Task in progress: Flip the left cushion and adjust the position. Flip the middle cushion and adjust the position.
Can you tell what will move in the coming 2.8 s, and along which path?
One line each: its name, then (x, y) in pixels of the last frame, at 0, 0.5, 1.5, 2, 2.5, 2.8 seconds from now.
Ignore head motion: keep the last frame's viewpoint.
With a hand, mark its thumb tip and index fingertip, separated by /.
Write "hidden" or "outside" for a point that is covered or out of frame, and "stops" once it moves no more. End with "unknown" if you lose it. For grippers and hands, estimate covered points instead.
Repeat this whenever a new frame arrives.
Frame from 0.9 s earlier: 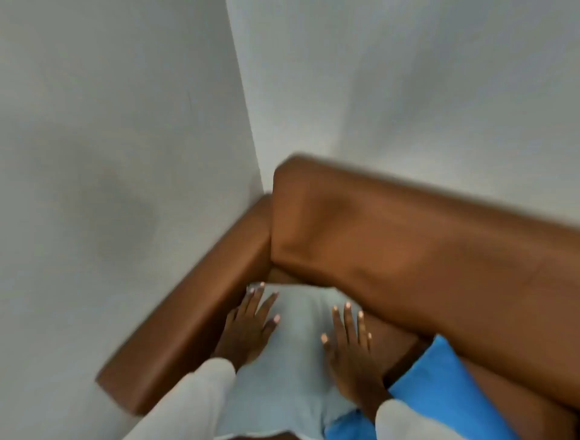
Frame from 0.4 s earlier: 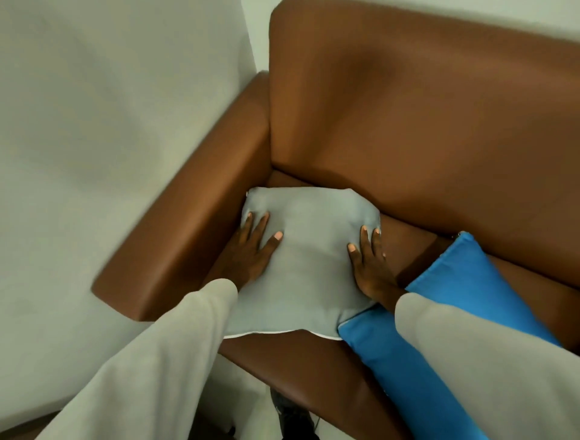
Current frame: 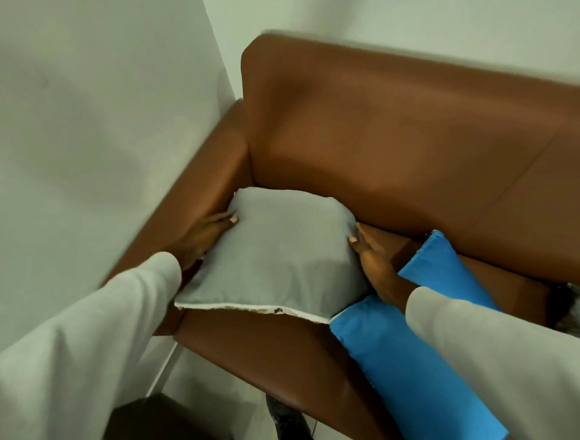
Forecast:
cream floral cushion with grey back: (281, 254) (296, 188) (312, 193) stops
blue patterned cushion: (417, 349) (417, 349) (417, 349) (409, 348) (428, 309) (459, 244)
left hand: (240, 212)/(237, 210) (246, 135)/(256, 149) (316, 169)/(302, 142) (437, 297)/(410, 262) (433, 258)/(414, 266) (425, 172)/(427, 205)
right hand: (351, 235)/(356, 227) (372, 179)/(349, 201) (416, 252)/(436, 242) (504, 377)/(527, 363) (572, 306)/(535, 304) outside/(555, 273)

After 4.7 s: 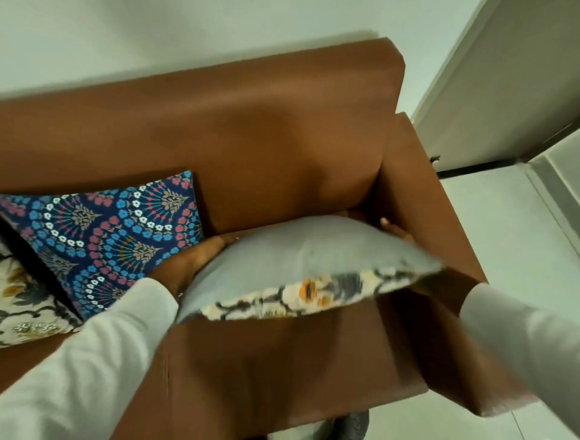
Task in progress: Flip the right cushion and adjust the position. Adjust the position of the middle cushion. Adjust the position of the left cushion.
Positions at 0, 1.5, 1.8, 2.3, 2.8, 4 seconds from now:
cream floral cushion with grey back: (25, 307) (25, 307) (25, 307) (25, 307) (25, 307) outside
blue patterned cushion: (113, 245) (113, 245) (113, 245) (117, 248) (110, 249) (83, 246)
cream floral cushion with grey back: (308, 268) (319, 205) (325, 201) (342, 218) (342, 218) hidden
left hand: (237, 236)/(244, 246) (245, 195)/(224, 197) (294, 231)/(292, 195) (102, 192)/(86, 172) (19, 214)/(23, 225) outside
right hand: (374, 237)/(361, 240) (377, 144)/(387, 142) (322, 201)/(347, 173) (197, 259)/(219, 241) (161, 237)/(198, 246) outside/(1, 281)

